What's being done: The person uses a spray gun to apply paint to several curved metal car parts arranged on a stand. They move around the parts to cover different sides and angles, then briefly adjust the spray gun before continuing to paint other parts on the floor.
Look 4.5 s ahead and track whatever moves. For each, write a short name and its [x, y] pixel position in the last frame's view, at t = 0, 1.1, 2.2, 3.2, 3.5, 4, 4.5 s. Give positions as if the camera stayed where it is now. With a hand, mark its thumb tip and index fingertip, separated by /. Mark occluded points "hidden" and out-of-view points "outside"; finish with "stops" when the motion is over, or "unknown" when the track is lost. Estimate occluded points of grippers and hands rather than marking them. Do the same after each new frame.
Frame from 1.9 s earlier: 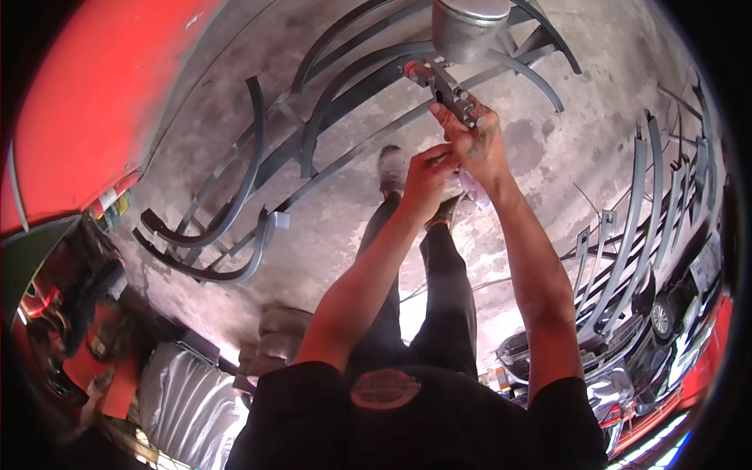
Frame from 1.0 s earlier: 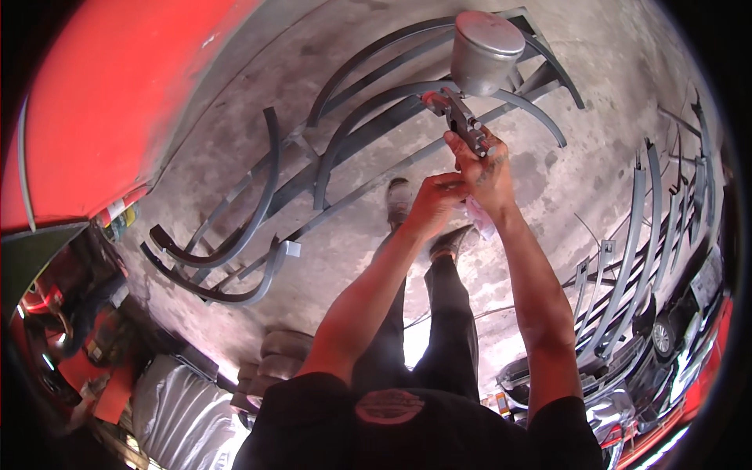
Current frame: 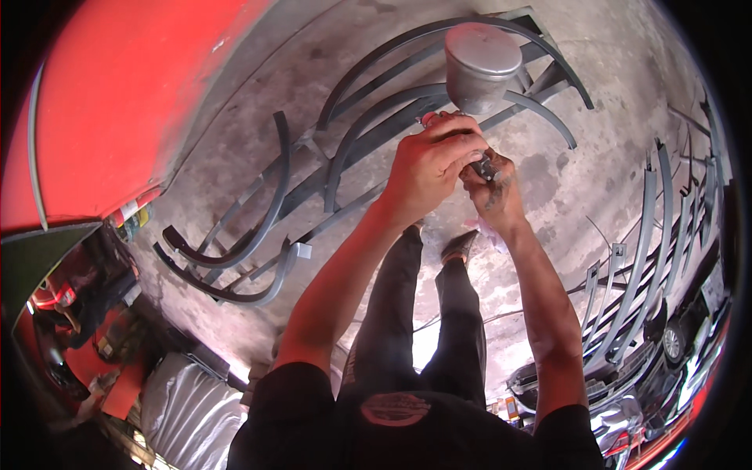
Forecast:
metal spray gun with silver paint cup: [470, 106] [505, 96] [589, 125] [592, 106] [650, 164] [504, 95] [455, 101]
left hand: [476, 158]/[482, 147] [441, 284]/[441, 271] [587, 171]/[599, 167] [407, 298]/[402, 279] [408, 296]/[400, 283] [411, 296]/[405, 286] [415, 296]/[411, 288]
right hand: [463, 165]/[461, 150] [502, 131]/[496, 130] [561, 173]/[558, 181] [578, 126]/[566, 123] [627, 166]/[618, 173] [500, 134]/[499, 127] [451, 131]/[447, 122]

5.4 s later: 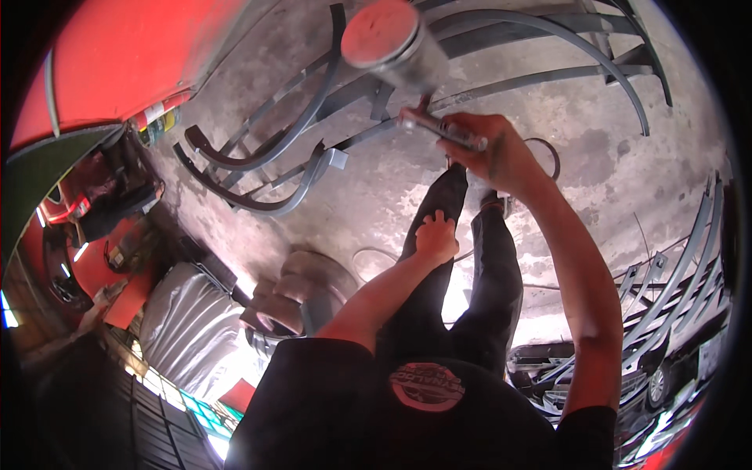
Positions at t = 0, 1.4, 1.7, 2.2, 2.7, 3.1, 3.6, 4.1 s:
metal spray gun with silver paint cup: [425, 113] [463, 164] [562, 131] [644, 243] [669, 216] [693, 200] [705, 208] [657, 48]
right hand: [443, 147]/[441, 135] [476, 202]/[478, 184] [548, 157]/[553, 146] [626, 236]/[623, 238] [657, 218]/[647, 221] [681, 197]/[679, 194] [693, 194]/[685, 195] [646, 63]/[640, 57]

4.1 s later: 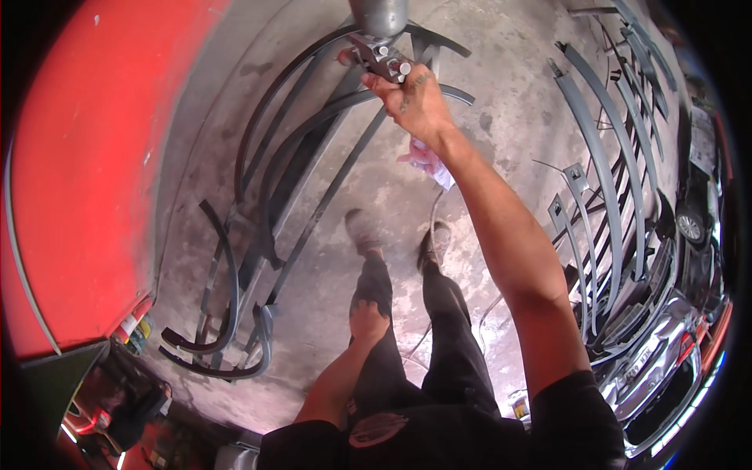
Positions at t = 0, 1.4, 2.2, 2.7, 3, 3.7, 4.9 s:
metal spray gun with silver paint cup: [377, 52] [423, 61] [284, 203] [292, 275] [276, 230] [317, 307] [297, 341]
left hand: [382, 316]/[374, 307] [389, 317]/[382, 311] [394, 319]/[386, 313] [393, 318]/[386, 313] [398, 320]/[390, 314] [429, 345]/[406, 331] [431, 370]/[407, 354]
right hand: [377, 79]/[375, 77] [405, 84]/[416, 82] [299, 223]/[303, 207] [315, 283]/[314, 273] [295, 245]/[295, 231] [336, 318]/[333, 310] [313, 353]/[311, 343]

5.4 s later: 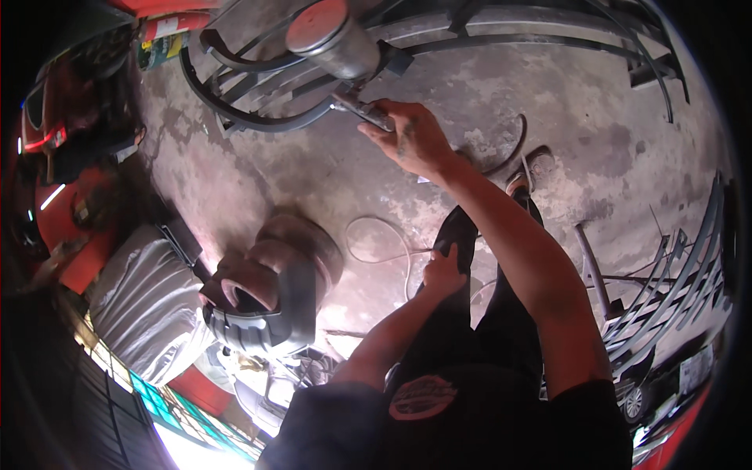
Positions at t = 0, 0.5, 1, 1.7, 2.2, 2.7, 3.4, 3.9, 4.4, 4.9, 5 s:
metal spray gun with silver paint cup: [355, 99] [506, 63] [499, 7] [452, 110] [568, 87] [377, 95] outside [356, 96] [261, 137] [358, 170] [363, 176]
left hand: [461, 277]/[452, 242] [458, 277]/[450, 242] [464, 268]/[454, 231] [481, 296]/[464, 263] [399, 284]/[383, 253] [352, 274]/[347, 249] [327, 264]/[326, 240] [274, 232]/[275, 206] [234, 213]/[241, 187] [225, 222]/[235, 199] [225, 223]/[234, 201]
right hand: [368, 123]/[374, 111] [494, 87]/[499, 79] [508, 27]/[510, 9] [468, 144]/[469, 129] [543, 104]/[554, 105] [375, 133]/[391, 115] [457, 10]/[475, 6] [342, 127]/[363, 119] [247, 161]/[265, 152] [334, 178]/[357, 175] [341, 177]/[367, 175]

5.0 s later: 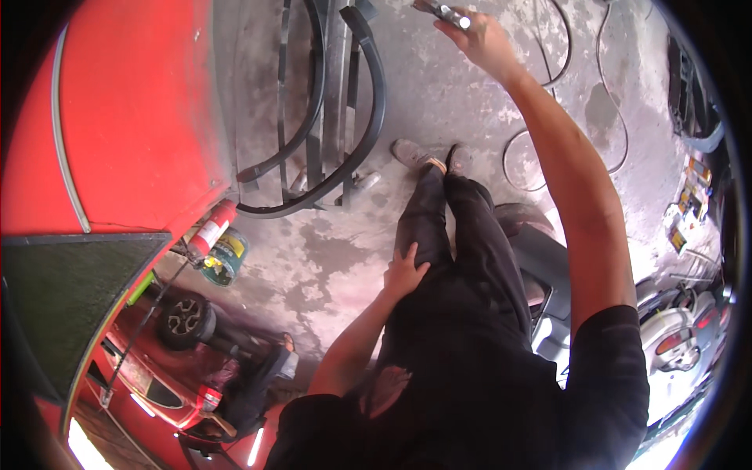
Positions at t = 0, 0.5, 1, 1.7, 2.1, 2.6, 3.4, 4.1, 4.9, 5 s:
metal spray gun with silver paint cup: [442, 12] [426, 25] [468, 72] [465, 92] [420, 222] [444, 200] [377, 255] [330, 282] [237, 277] [224, 264]
left hand: [428, 266]/[414, 243] [445, 276]/[429, 253] [439, 302]/[425, 282] [411, 309]/[402, 285] [377, 297]/[374, 271] [365, 307]/[366, 284] [361, 317]/[364, 298] [294, 329]/[292, 316] [265, 325]/[262, 308] [266, 325]/[263, 308]
right hand: [437, 27]/[444, 16] [436, 46]/[441, 34] [477, 93]/[481, 80] [470, 115]/[471, 103] [433, 242]/[433, 228] [432, 211]/[442, 204] [369, 268]/[376, 258] [319, 289]/[327, 284] [231, 281]/[239, 277] [223, 273]/[231, 268]

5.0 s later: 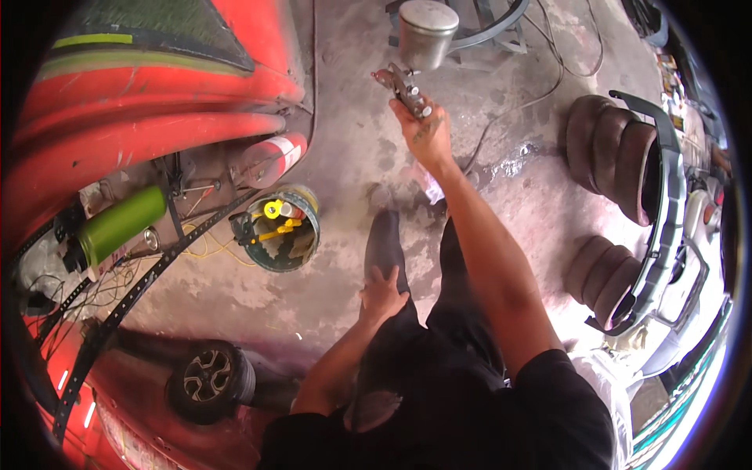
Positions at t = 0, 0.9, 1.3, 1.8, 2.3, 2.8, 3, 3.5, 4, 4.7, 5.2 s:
metal spray gun with silver paint cup: [407, 80] [491, 57] [486, 52] outside [432, 16] [517, 52] [539, 28] [528, 37] outside outside outside
left hand: [406, 294]/[395, 266] [411, 297]/[400, 271] [419, 299]/[408, 273] [431, 296]/[419, 273] [419, 280]/[407, 260] [415, 261]/[401, 241] [424, 263]/[409, 246] [482, 242]/[464, 217] [499, 193]/[479, 162] [528, 177]/[502, 153] [562, 178]/[537, 162]
right hand: [400, 102]/[410, 99] [477, 68]/[479, 77] [474, 61]/[476, 58] [492, 10]/[503, 19] [414, 42]/[423, 40] [511, 72]/[512, 74] [531, 38]/[534, 43] [534, 53]/[528, 50] outside outside outside

